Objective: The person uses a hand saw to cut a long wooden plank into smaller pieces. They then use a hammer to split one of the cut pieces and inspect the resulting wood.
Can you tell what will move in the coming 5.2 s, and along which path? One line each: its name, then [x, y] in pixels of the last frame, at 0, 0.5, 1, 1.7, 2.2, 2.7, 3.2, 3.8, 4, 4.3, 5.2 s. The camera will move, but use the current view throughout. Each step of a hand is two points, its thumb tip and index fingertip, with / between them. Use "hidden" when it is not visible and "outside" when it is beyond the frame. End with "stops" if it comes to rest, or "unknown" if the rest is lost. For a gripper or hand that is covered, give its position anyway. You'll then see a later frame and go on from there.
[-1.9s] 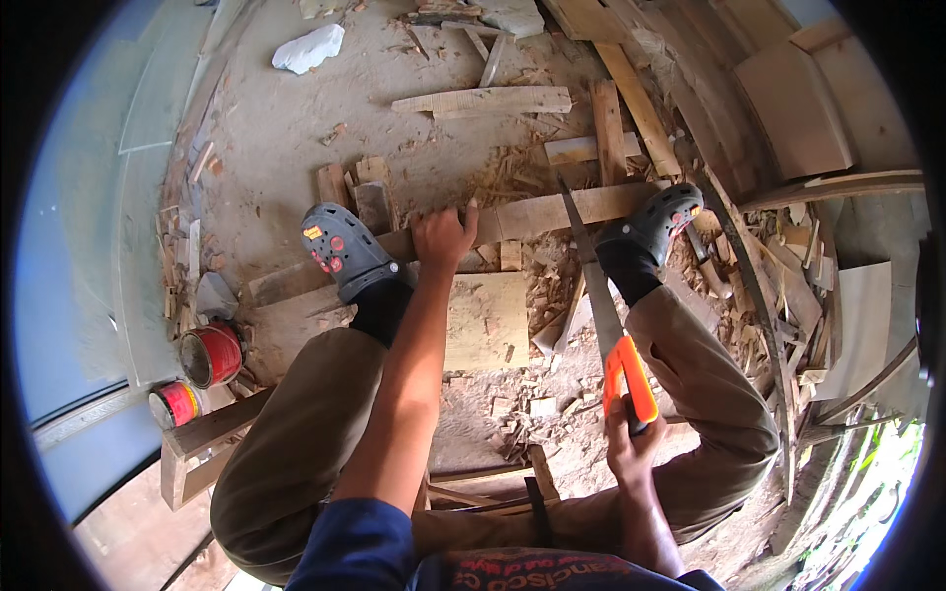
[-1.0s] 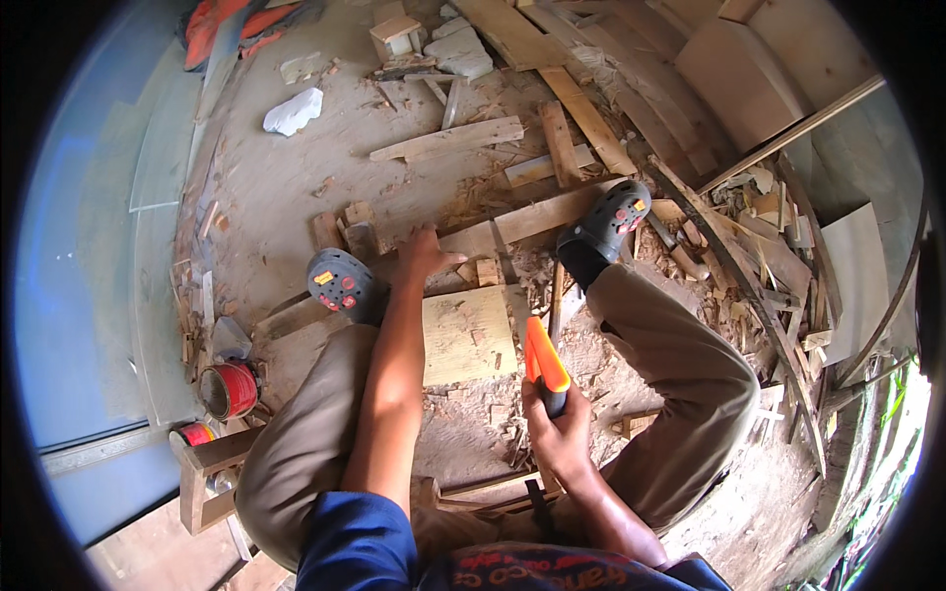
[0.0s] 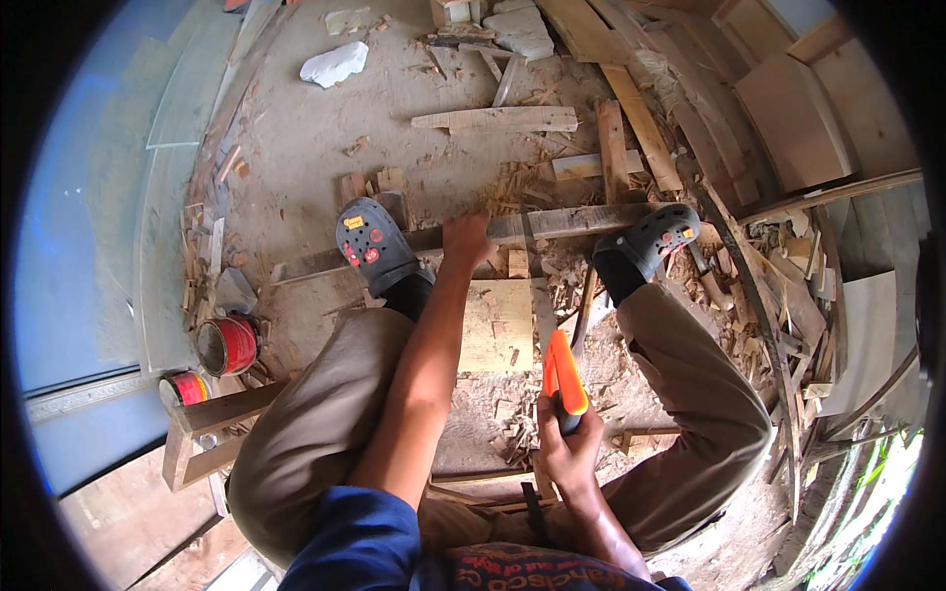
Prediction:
hand saw with orange handle: [547, 321] [534, 323] [530, 322] [530, 325] [544, 325] [539, 313] [519, 223] [520, 239] [523, 230] [582, 338] [577, 352]
right hand: [543, 405]/[547, 406] [533, 414]/[550, 399] [516, 417]/[536, 400] [523, 400]/[525, 421] [544, 399]/[542, 409] [545, 379]/[545, 391] [520, 283]/[525, 296] [518, 305]/[523, 314] [525, 298]/[528, 311] [583, 432]/[583, 445] [568, 442]/[565, 455]

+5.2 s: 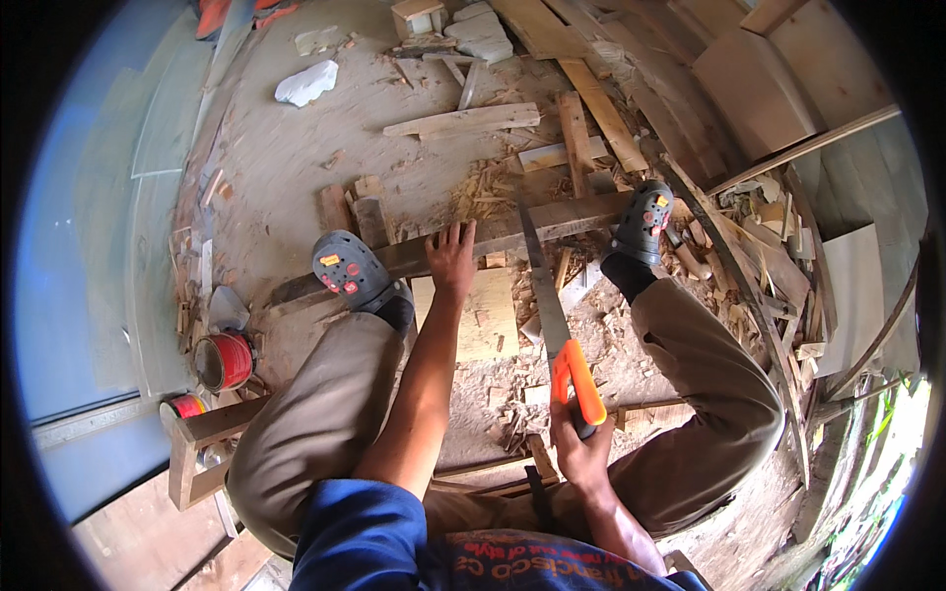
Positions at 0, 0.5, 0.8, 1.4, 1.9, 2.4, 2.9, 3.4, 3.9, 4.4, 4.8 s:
hand saw with orange handle: [554, 322] [540, 325] [536, 325] [535, 326] [537, 321] [523, 323] [501, 230] [511, 276] [528, 331] [564, 369] [576, 330]
left hand: [469, 255]/[469, 221] [484, 258]/[472, 219] [484, 257]/[473, 221] [489, 257]/[466, 219] [480, 257]/[461, 214] [486, 256]/[468, 216] [475, 223]/[469, 231] [461, 222]/[457, 233] [462, 221]/[456, 225] [463, 218]/[458, 230] [474, 260]/[455, 218]
right hand: [556, 409]/[555, 423] [547, 411]/[548, 426] [544, 412]/[543, 422] [539, 415]/[536, 418] [541, 420]/[539, 425] [537, 415]/[539, 422] [509, 291]/[517, 308] [518, 344]/[524, 354] [539, 397]/[538, 398] [580, 461]/[588, 467] [575, 424]/[576, 431]

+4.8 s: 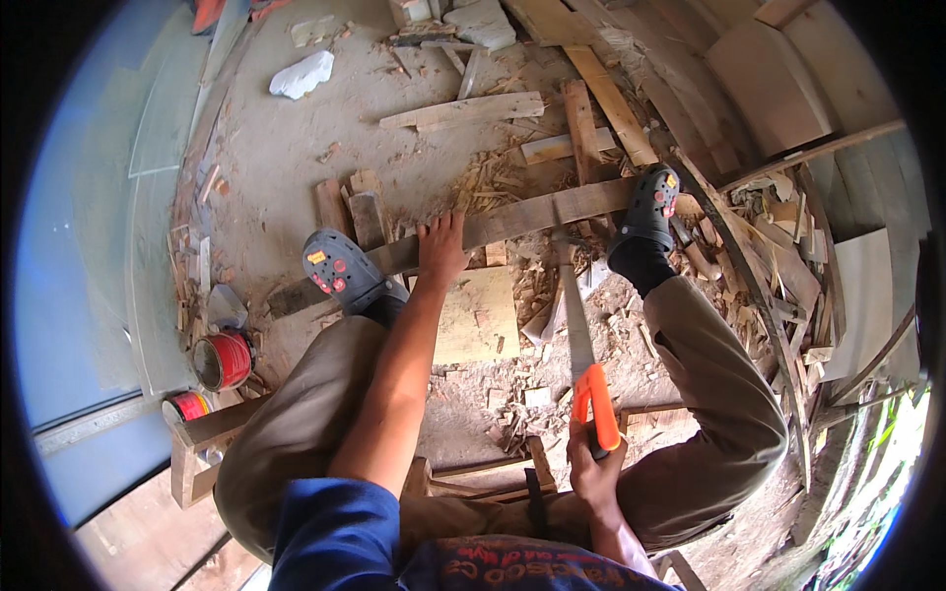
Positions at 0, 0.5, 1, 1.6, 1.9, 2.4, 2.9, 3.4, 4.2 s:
hand saw with orange handle: [579, 340] [560, 342] [538, 350] [546, 349] [547, 347] [538, 353] [536, 351] [532, 351] [523, 340]
left hand: [477, 257]/[457, 213] [461, 248]/[463, 217] [458, 246]/[459, 218] [470, 252]/[465, 215] [465, 248]/[466, 218] [485, 247]/[467, 216] [474, 214]/[468, 224] stops
right hand: [574, 437]/[575, 445] [563, 447]/[560, 448] [551, 453]/[551, 458] [554, 451]/[551, 453] [556, 450]/[553, 455] [547, 456]/[547, 454] [546, 451]/[545, 448] [544, 442]/[547, 448] [530, 421]/[534, 428]

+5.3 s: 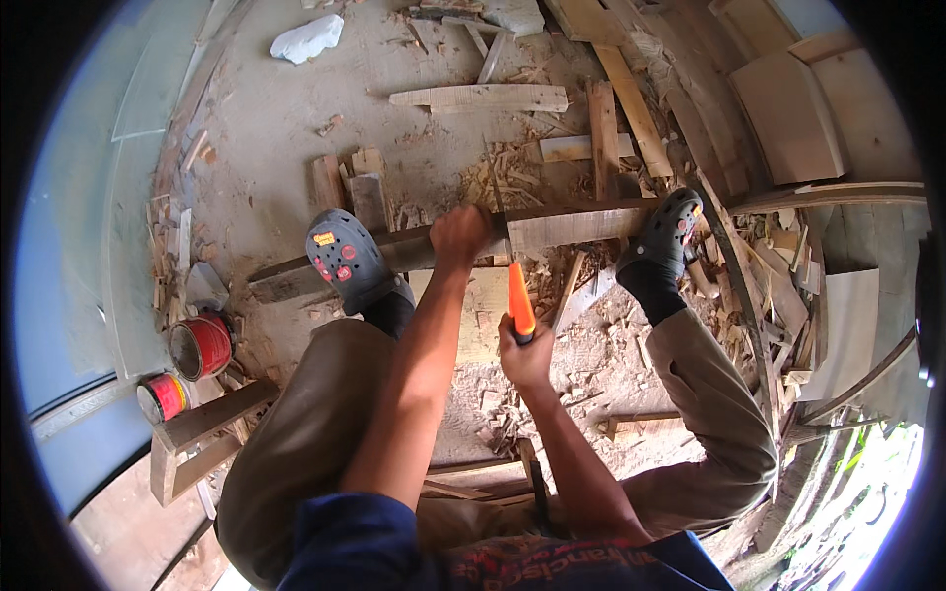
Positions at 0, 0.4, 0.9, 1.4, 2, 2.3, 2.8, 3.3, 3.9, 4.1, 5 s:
hand saw with orange handle: [511, 256] [574, 291] [589, 340] [577, 344] [556, 345] [558, 339] [553, 341] [553, 341] [551, 346] [549, 345] [548, 339]
long wooden plank: [464, 238] [465, 229] [471, 224] [465, 211] [456, 211] [458, 205] [462, 199] [461, 200] [450, 237] stops
left hand: [479, 214]/[473, 224] [479, 197]/[469, 210] [488, 242]/[475, 200] [464, 228]/[468, 189] [461, 225]/[455, 209] [477, 218]/[468, 192] [481, 217]/[472, 183] [483, 218]/[469, 189] [496, 243]/[472, 217] [496, 243]/[466, 219] [474, 204]/[459, 216]
right hand: [501, 319]/[506, 336] [565, 392]/[561, 400] [580, 435]/[578, 440] [568, 437]/[564, 449] [555, 451]/[551, 452] [555, 445]/[551, 448] [549, 442]/[546, 450] [548, 448]/[546, 445] [549, 449]/[546, 447] [550, 449]/[546, 447] [554, 419]/[558, 429]

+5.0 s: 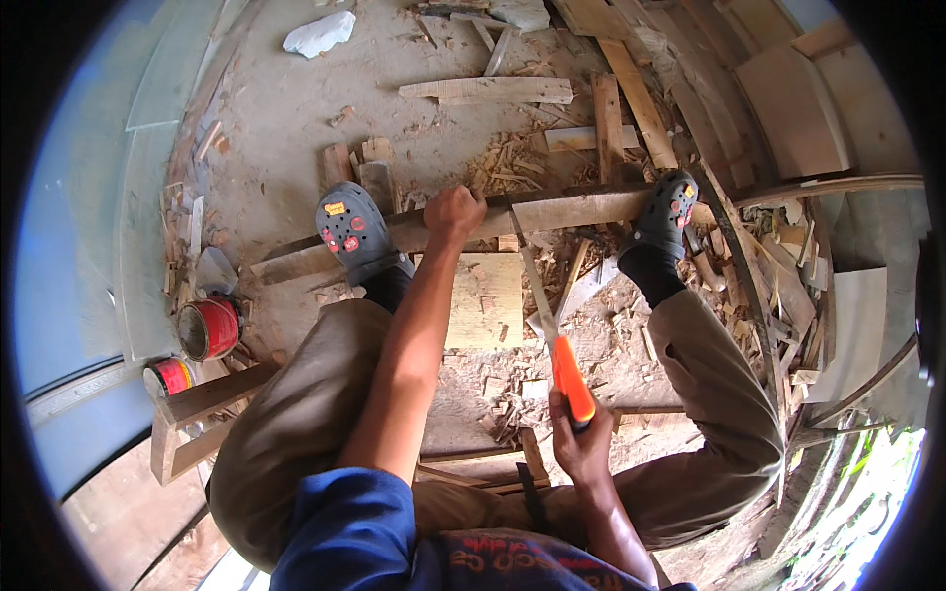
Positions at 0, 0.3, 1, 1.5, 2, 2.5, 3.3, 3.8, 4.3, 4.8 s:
hand saw with orange handle: [548, 318] [528, 226] [520, 223] [540, 273] [523, 239] [540, 310] [550, 319] [519, 235] [517, 225] [559, 320]
long wooden plank: [458, 225] [466, 223] [467, 219] [464, 216] [460, 214] [461, 216] [462, 216] [464, 215] [463, 217] [476, 213]
right hand: [553, 399]/[558, 410] [535, 305]/[538, 315] [516, 284]/[519, 290] [545, 336]/[548, 351] [530, 320]/[533, 331] [544, 371]/[545, 374] [559, 397]/[557, 402] [525, 311]/[527, 321] [523, 316]/[529, 325] [555, 370]/[555, 379]

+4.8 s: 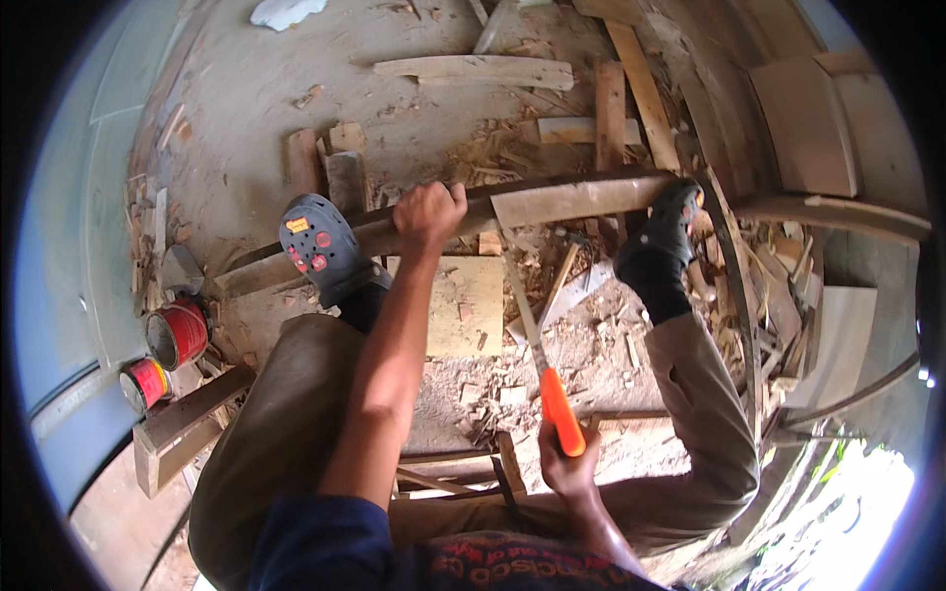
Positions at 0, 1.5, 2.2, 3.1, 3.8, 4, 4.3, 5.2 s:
hand saw with orange handle: [535, 343] [521, 340] [515, 328] [502, 253] [542, 308] [641, 379] [651, 351] [569, 364]
left hand: [434, 186]/[417, 207] [437, 188]/[419, 207] [435, 187]/[417, 206] [450, 189]/[431, 206] [441, 179]/[425, 200] [461, 197]/[427, 192] [454, 228]/[428, 183] [462, 245]/[432, 200]
right hand: [531, 398]/[532, 405] [525, 386]/[526, 390] [519, 390]/[520, 387] [513, 332]/[516, 348] [556, 397]/[558, 402] [636, 469]/[631, 475] [632, 434]/[629, 452] [575, 446]/[575, 451]

